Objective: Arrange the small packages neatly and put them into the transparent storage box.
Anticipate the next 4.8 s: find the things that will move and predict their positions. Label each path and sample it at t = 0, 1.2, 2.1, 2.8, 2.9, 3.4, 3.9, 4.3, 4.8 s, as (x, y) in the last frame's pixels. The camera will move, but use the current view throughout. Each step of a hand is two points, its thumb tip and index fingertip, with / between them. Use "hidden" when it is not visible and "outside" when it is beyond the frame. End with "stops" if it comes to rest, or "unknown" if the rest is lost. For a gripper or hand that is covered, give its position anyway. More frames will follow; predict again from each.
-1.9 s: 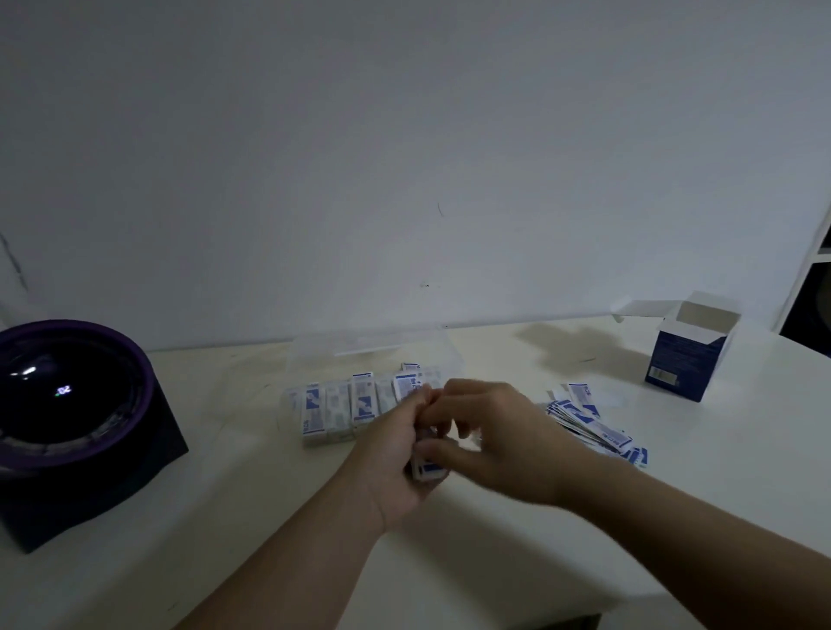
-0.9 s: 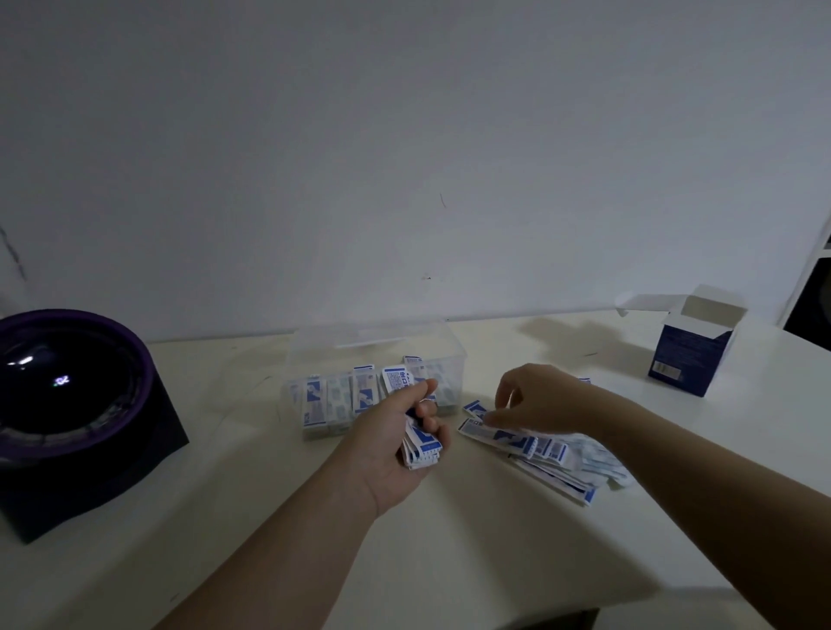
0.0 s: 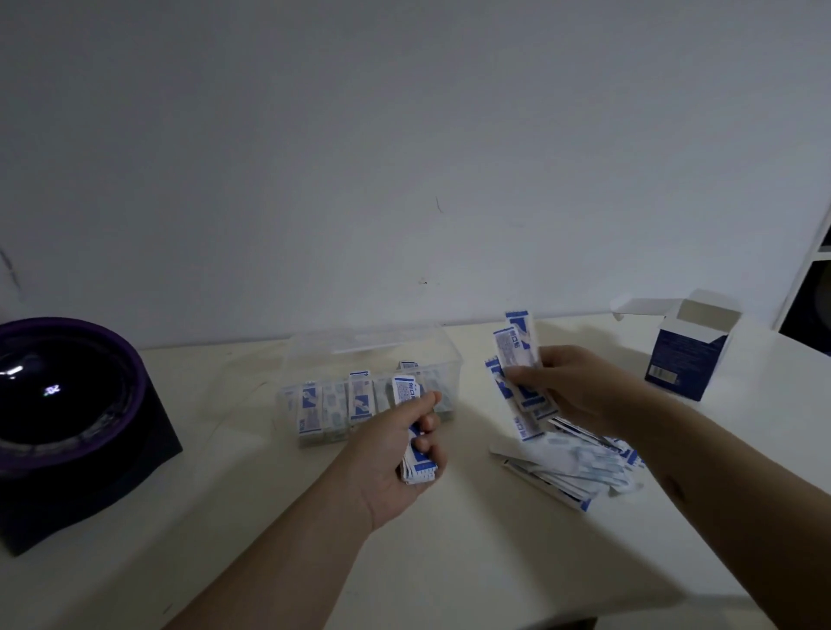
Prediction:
thick stack of blue and white bandage packets: (413, 430) (433, 439) (451, 413) (372, 337) (356, 331) (243, 284) (323, 352) (309, 385) (312, 411)
left hand: (442, 393)/(446, 397) (461, 408)/(478, 401) (476, 430)/(496, 410) (398, 392)/(407, 352) (388, 382)/(396, 342) (307, 336)/(304, 300) (291, 368)/(300, 342) (292, 363)/(298, 349) (296, 369)/(299, 348)
right hand: (504, 375)/(496, 379) (432, 522)/(416, 347) (424, 505)/(404, 380) (373, 355)/(353, 362) (359, 347)/(344, 356) (252, 292)/(270, 312) (332, 357)/(330, 363) (321, 392)/(323, 396) (319, 390)/(332, 387)

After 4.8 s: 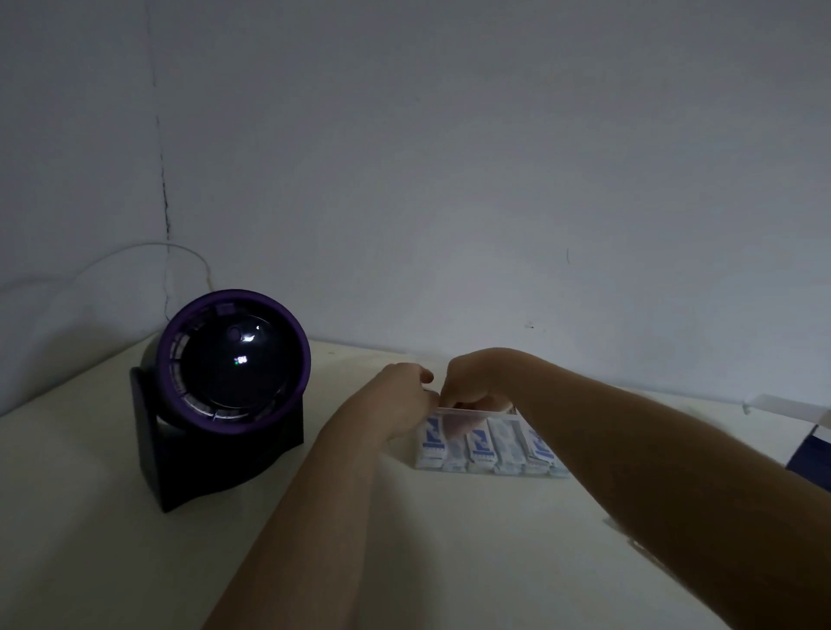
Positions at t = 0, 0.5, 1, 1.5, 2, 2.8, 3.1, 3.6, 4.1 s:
single blue and white bandage packet: hidden hidden (660, 526) (673, 524) (620, 457) (489, 361) (435, 410) (434, 423) (434, 423)
left hand: (437, 390)/(432, 368) (438, 385)/(429, 363) (522, 353)/(534, 331) (619, 500)/(637, 500) (604, 444)/(637, 445) (437, 358)/(446, 341) (426, 387)/(429, 383) (434, 362)/(439, 340) (599, 461)/(617, 458)
right hand: (441, 414)/(447, 413) (458, 411)/(427, 408) (611, 449)/(598, 435) (678, 531)/(665, 517) (617, 487)/(607, 472) (489, 368)/(497, 362) (441, 405)/(443, 406) (475, 363)/(462, 362) (697, 560)/(673, 519)

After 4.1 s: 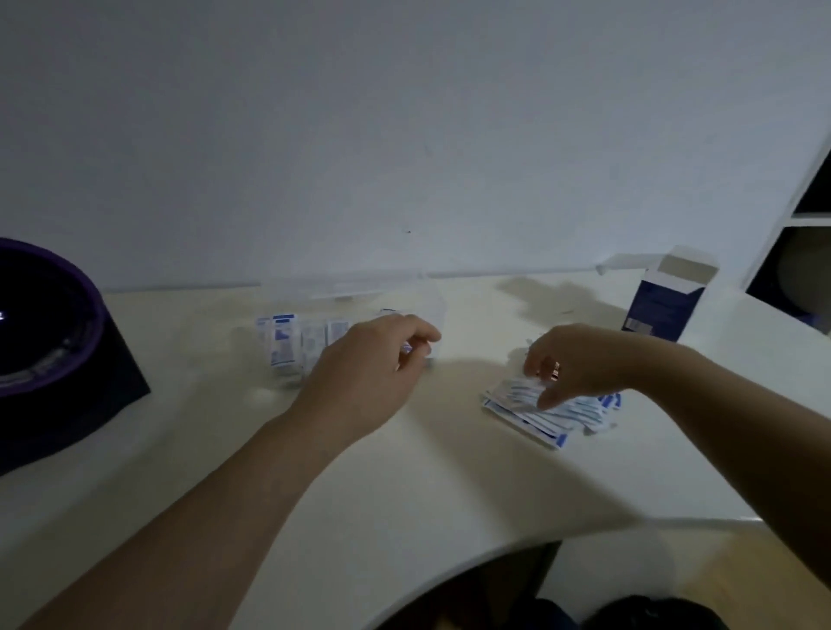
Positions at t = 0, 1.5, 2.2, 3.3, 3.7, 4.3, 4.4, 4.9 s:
stack of pale patterned bandage packets: (552, 403) (426, 343) (367, 261) (258, 189) (327, 270) (314, 325) (315, 326) (312, 336)
left hand: (425, 341)/(444, 335) (443, 352)/(460, 353) (394, 288)/(409, 289) (276, 237)/(285, 169) (263, 295)/(284, 271) (263, 308)/(283, 294) (265, 307)/(284, 293) (268, 310)/(286, 304)
right hand: (533, 408)/(521, 379) (413, 325)/(410, 260) (384, 228)/(321, 204) (259, 210)/(248, 189) (332, 272)/(331, 260) (315, 327)/(329, 325) (314, 328)/(333, 324) (329, 335)/(335, 332)

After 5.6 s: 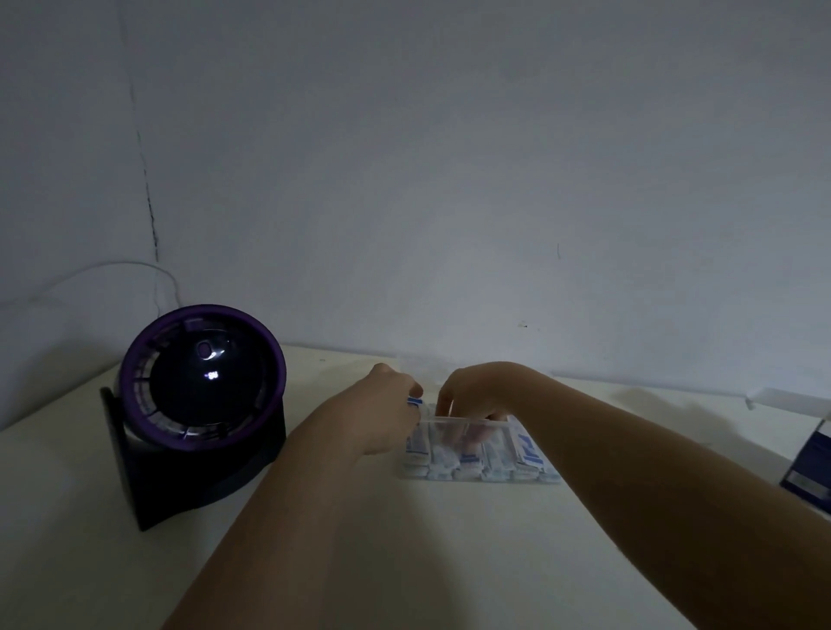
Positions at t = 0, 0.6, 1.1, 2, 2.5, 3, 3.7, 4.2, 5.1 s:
mixed bunch of blue and pale bandage packets: (683, 573) (683, 573) (683, 573) (680, 562) (658, 483) (598, 487) (582, 477) (568, 466) (553, 473)
single white bandage packet: hidden hidden hidden hidden hidden (782, 583) (782, 583) (782, 583) (754, 563)
left hand: (410, 396)/(419, 384) (408, 398)/(409, 399) (412, 398)/(417, 388) (601, 502)/(619, 494) (610, 498)/(620, 476) (596, 502)/(616, 497) (587, 491)/(587, 477) (583, 492)/(586, 463) (574, 489)/(570, 467)
right hand: (457, 443)/(449, 433) (468, 442)/(465, 423) (473, 397)/(465, 386) (682, 589)/(661, 534) (647, 488)/(644, 482) (604, 477)/(612, 505) (603, 486)/(581, 483) (592, 484)/(572, 488) (726, 544)/(734, 559)

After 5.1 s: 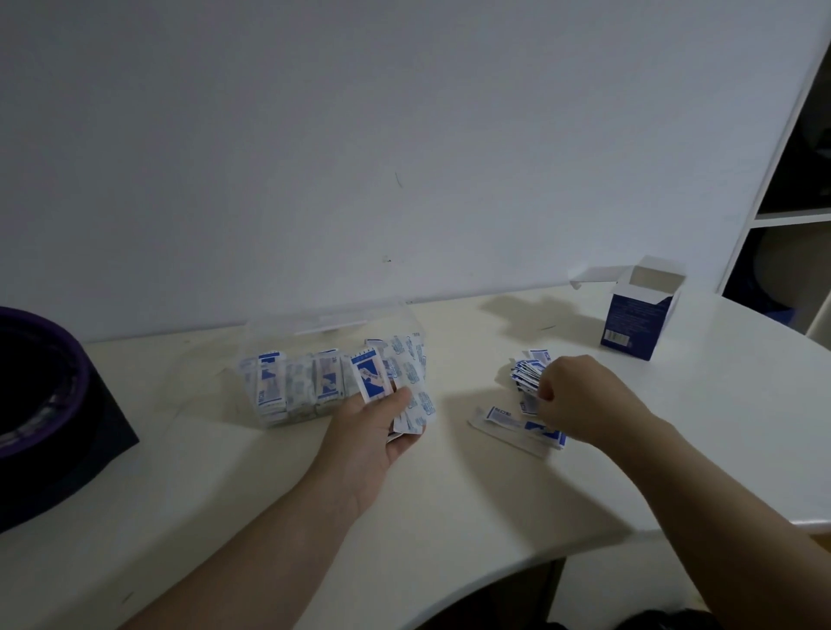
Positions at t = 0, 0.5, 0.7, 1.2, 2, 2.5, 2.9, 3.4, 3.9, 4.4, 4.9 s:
mixed bunch of blue and pale bandage packets: (392, 383) (410, 381) (408, 383) (400, 388) (395, 389) (395, 393) (414, 418) (400, 415) (402, 416) (396, 404) (400, 398)
single white bandage packet: (545, 407) (429, 381) (426, 383) hidden hidden hidden hidden hidden hidden hidden hidden
thin bunch of blue and white bandage packets: (519, 429) (520, 429) (520, 429) (520, 430) (516, 435) (492, 431) (420, 394) (415, 396) (412, 400) (393, 394) hidden
left hand: (409, 392)/(407, 374) (425, 385)/(437, 367) (425, 387)/(429, 364) (418, 398)/(420, 378) (414, 398)/(412, 379) (416, 402)/(419, 382) (443, 419)/(452, 405) (414, 420)/(434, 398) (401, 401)/(427, 396) (398, 386)/(430, 387) (413, 380)/(432, 373)
right hand: (546, 400)/(553, 409) (440, 385)/(439, 367) (435, 382)/(438, 366) (511, 432)/(504, 405) (500, 445)/(492, 405) (470, 433)/(468, 402) (434, 388)/(417, 383) (423, 394)/(407, 388) (422, 404)/(400, 400) (392, 380)/(397, 363) (408, 362)/(403, 364)

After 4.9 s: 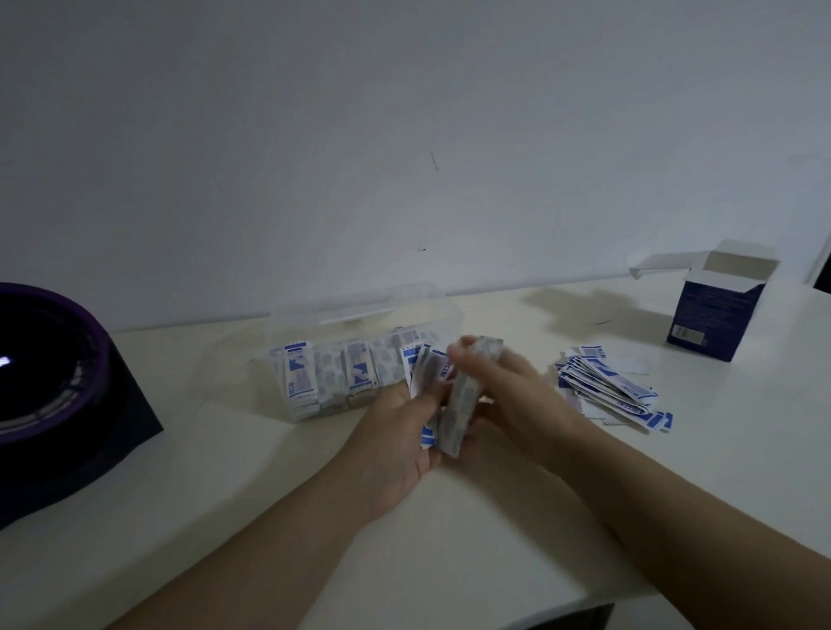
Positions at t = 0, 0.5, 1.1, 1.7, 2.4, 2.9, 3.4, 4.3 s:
mixed bunch of blue and pale bandage packets: (432, 394) (436, 389) (416, 407) (414, 404) (415, 391) (447, 413) (421, 355) (261, 234)
fanned bunch of blue and white bandage packets: (609, 382) (609, 382) (608, 382) (494, 353) (411, 388) hidden hidden hidden
left hand: (448, 375)/(469, 367) (449, 386)/(462, 388) (439, 373)/(455, 379) (453, 359)/(458, 369) (441, 362)/(456, 359) (468, 388)/(496, 373) (457, 369)/(460, 377) (313, 274)/(301, 231)
right hand: (442, 353)/(436, 357) (464, 367)/(449, 355) (602, 392)/(635, 390) (495, 370)/(519, 377) (424, 470)/(411, 333) (427, 496)/(400, 374) (414, 418)/(380, 317) (252, 251)/(260, 260)

